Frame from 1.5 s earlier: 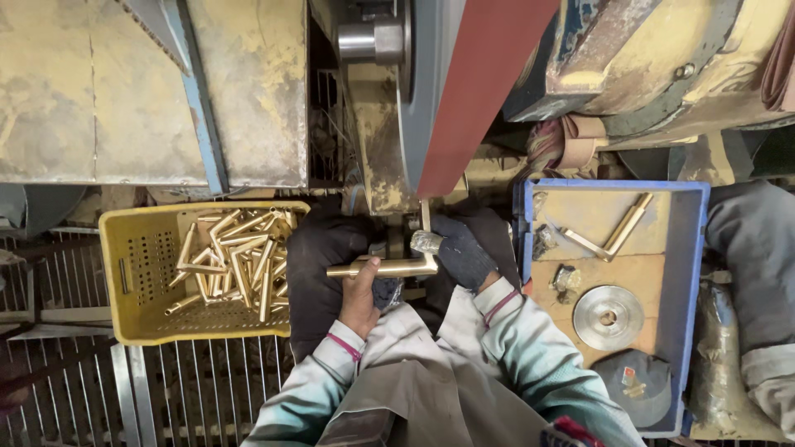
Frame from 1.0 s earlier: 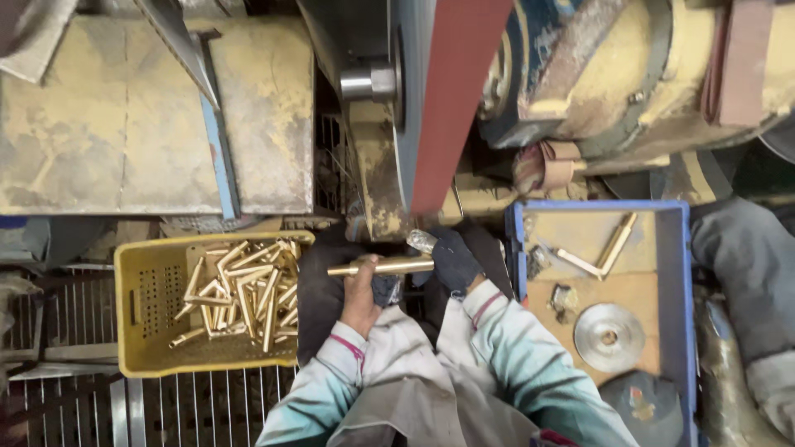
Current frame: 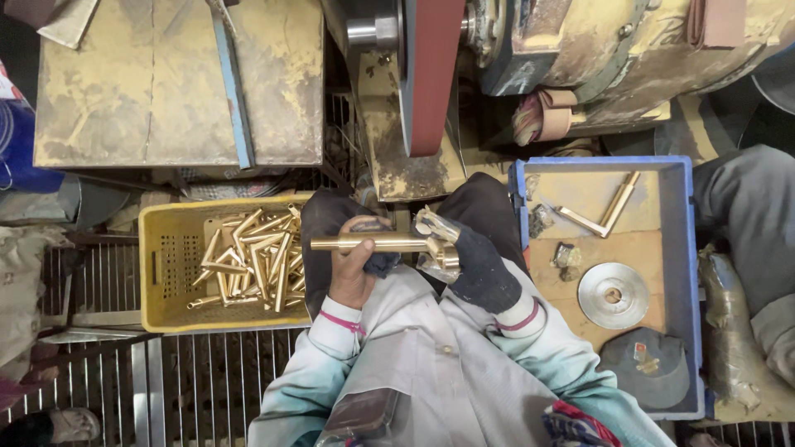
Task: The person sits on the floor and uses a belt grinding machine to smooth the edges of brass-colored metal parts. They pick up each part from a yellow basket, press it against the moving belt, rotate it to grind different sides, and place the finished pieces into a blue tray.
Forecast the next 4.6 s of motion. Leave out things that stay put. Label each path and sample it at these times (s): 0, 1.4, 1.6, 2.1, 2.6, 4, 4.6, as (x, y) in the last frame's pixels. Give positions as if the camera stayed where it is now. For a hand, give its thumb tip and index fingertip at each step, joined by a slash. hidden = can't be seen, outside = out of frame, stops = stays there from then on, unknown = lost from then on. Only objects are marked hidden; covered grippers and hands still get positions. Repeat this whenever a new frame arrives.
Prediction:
L-shaped brass lever handle: (395, 245) (405, 226) (404, 216) (416, 218) (420, 224) (406, 236) (405, 224)
dark blue rag: (378, 255) (390, 249) (391, 240) (386, 239) (390, 248) (392, 255) (394, 248)
left hand: (371, 242)/(372, 221) (382, 221)/(385, 217) (382, 211)/(386, 209) (397, 224)/(393, 201) (391, 221)/(395, 212) (386, 236)/(390, 226) (386, 223)/(390, 220)
right hand: (424, 261)/(425, 221) (423, 217)/(423, 207) (422, 206)/(420, 196) (435, 201)/(421, 189) (412, 184)/(398, 173) (436, 214)/(423, 201) (434, 207)/(423, 194)

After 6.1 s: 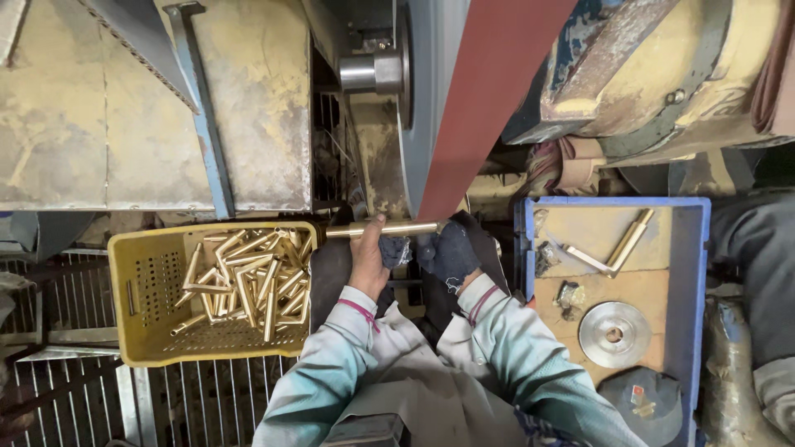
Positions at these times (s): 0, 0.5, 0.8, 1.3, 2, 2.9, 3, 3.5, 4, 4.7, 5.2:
L-shaped brass lever handle: (400, 228) (396, 218) (400, 228) (409, 348) (418, 378) (466, 310) (472, 310) (454, 301) (433, 296) (431, 241) (426, 235)
dark blue rag: (394, 251) (392, 238) (396, 248) (391, 373) (385, 394) (394, 361) (355, 345) (338, 320) (381, 326) (402, 276) (397, 262)
left hand: (381, 213)/(386, 210) (381, 196)/(388, 194) (384, 206)/(393, 205) (393, 367)/(390, 339) (412, 414)/(400, 385) (401, 359)/(399, 337) (376, 340)/(361, 319) (357, 325)/(341, 293) (400, 330)/(389, 292) (423, 272)/(403, 244) (407, 256)/(393, 234)
right hand: (422, 227)/(414, 222) (423, 220)/(416, 217) (420, 236)/(412, 222) (449, 307)/(443, 277) (445, 340)/(437, 306) (470, 311)/(451, 287) (463, 306)/(453, 281) (453, 312)/(463, 279) (445, 309)/(445, 258) (432, 254)/(423, 236) (426, 250)/(422, 226)

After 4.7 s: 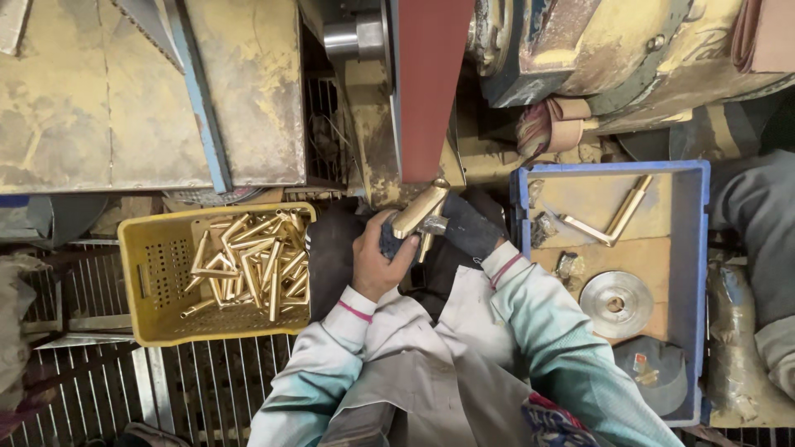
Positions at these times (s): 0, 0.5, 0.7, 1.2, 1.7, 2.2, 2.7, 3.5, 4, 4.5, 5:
L-shaped brass lever handle: (422, 209) (419, 204) (416, 201) (420, 200) (432, 211) (428, 202) (433, 270) (419, 209) (421, 200) (432, 202) (428, 219)
dark blue rag: (394, 241) (390, 231) (389, 228) (387, 222) (389, 211) (397, 214) (333, 265) (374, 231) (377, 221) (380, 210) (382, 241)
left hand: (414, 237)/(394, 210) (400, 224)/(386, 203) (385, 212)/(377, 198) (361, 191)/(368, 188) (359, 171)/(376, 169) (367, 175)/(389, 172) (349, 271)/(318, 244) (376, 220)/(370, 197) (373, 202)/(374, 191) (375, 180)/(379, 183) (387, 226)/(378, 190)
right hand: (425, 224)/(417, 206) (419, 220)/(416, 197) (417, 219)/(419, 196) (418, 220)/(422, 196) (413, 217)/(429, 201) (428, 236)/(438, 204) (475, 259)/(456, 240) (431, 231)/(435, 201) (422, 217)/(423, 198) (420, 211)/(422, 205) (439, 238)/(444, 203)

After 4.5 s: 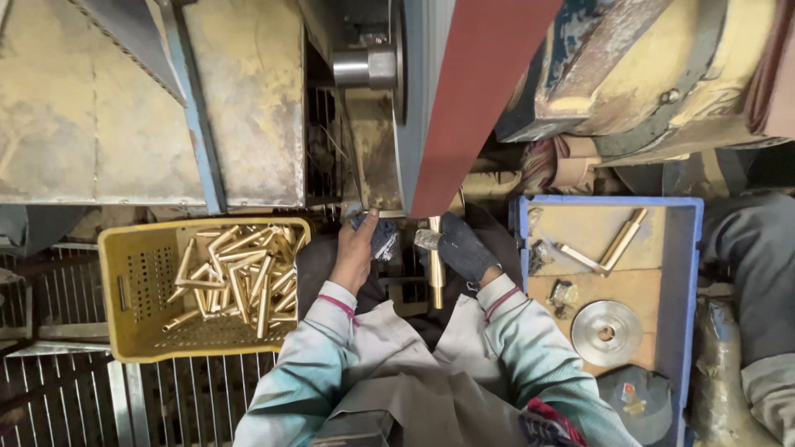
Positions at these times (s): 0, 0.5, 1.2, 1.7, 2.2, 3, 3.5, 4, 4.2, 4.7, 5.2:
L-shaped brass lever handle: (432, 228) (430, 252) (442, 320) (457, 259) (460, 235) (439, 227) (442, 230) (464, 232) (439, 224) (460, 228) (466, 227)
dark blue rag: (379, 235) (382, 272) (385, 325) (417, 261) (422, 243) (399, 238) (400, 238) (419, 238) (396, 235) (419, 236) (423, 236)
left hand: (375, 204)/(379, 206) (389, 259)/(380, 219) (389, 333)/(395, 282) (418, 249)/(421, 227) (422, 221)/(429, 207) (397, 215)/(405, 212) (399, 216)/(406, 218) (421, 217)/(428, 215) (397, 212)/(402, 212) (417, 212)/(424, 208) (425, 211)/(429, 201)
right hand: (420, 238)/(421, 230) (441, 272)/(447, 235) (451, 334)/(467, 287) (456, 283)/(479, 253) (453, 258)/(479, 233) (430, 248)/(448, 230) (440, 252)/(453, 238) (441, 241)/(459, 230) (434, 247)/(448, 241) (443, 242)/(455, 233) (438, 235)/(449, 229)

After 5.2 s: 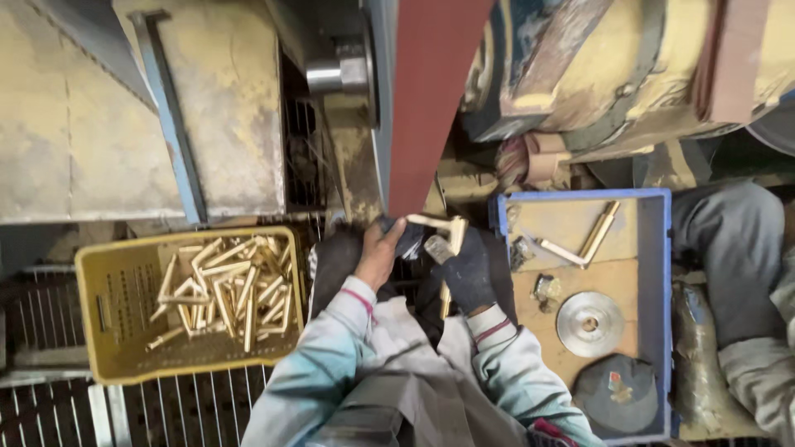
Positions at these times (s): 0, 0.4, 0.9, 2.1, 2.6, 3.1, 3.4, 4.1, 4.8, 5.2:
L-shaped brass lever handle: (446, 226) (421, 231) (443, 220) (449, 284) (449, 228) (436, 228) (424, 228) (436, 293) (447, 277) (443, 232)
dark blue rag: (405, 237) (375, 235) (403, 230) (393, 301) (403, 239) (393, 240) (380, 235) (387, 329) (392, 290) (401, 241)
left hand: (405, 213)/(409, 203) (375, 211)/(381, 209) (405, 203)/(410, 200) (403, 302)/(396, 261) (404, 219)/(409, 215) (390, 220)/(395, 217) (377, 216)/(384, 216) (401, 333)/(383, 292) (390, 282)/(387, 250) (401, 220)/(407, 213)
right hand: (419, 235)/(430, 228) (405, 240)/(416, 238) (428, 237)/(440, 236) (452, 303)/(463, 267) (440, 254)/(457, 230) (420, 240)/(430, 227) (409, 237)/(417, 235) (450, 288)/(452, 253) (447, 303)/(465, 263) (432, 255)/(442, 237)

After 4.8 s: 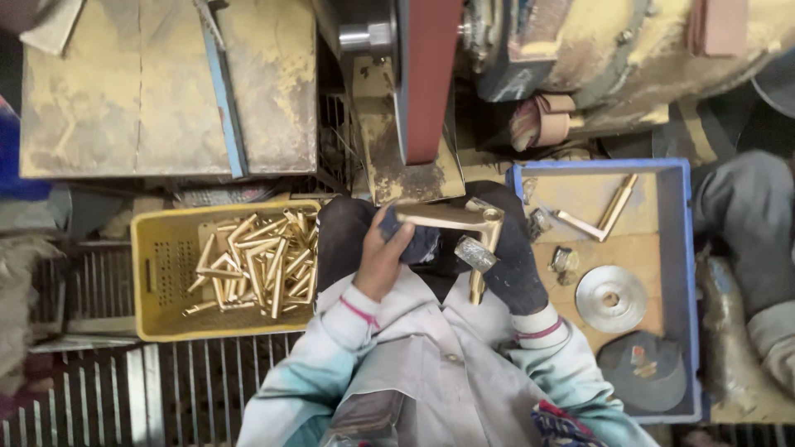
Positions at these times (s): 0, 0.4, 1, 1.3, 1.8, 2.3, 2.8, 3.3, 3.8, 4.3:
L-shaped brass lever handle: (462, 220) (460, 190) (449, 194) (440, 186) (460, 253) (452, 280) (424, 263) (312, 222) (231, 300) (250, 289)
dark blue rag: (411, 237) (421, 201) (409, 196) (401, 195) (407, 291) (398, 317) (382, 269) (337, 292) (279, 322) (271, 300)
left hand: (409, 227)/(407, 202) (421, 181)/(427, 177) (408, 173)/(412, 173) (399, 175)/(400, 174) (423, 299)/(410, 259) (413, 331)/(413, 292) (404, 303)/(382, 266) (340, 273)/(341, 266) (261, 290)/(266, 294) (265, 273)/(260, 282)
right hand: (461, 240)/(478, 199) (449, 208)/(459, 193) (432, 197)/(443, 196) (428, 204)/(442, 191) (471, 227)/(487, 178) (453, 241)/(446, 203) (421, 248)/(391, 258) (380, 262)/(372, 240) (402, 255)/(394, 240) (397, 250)/(390, 235)

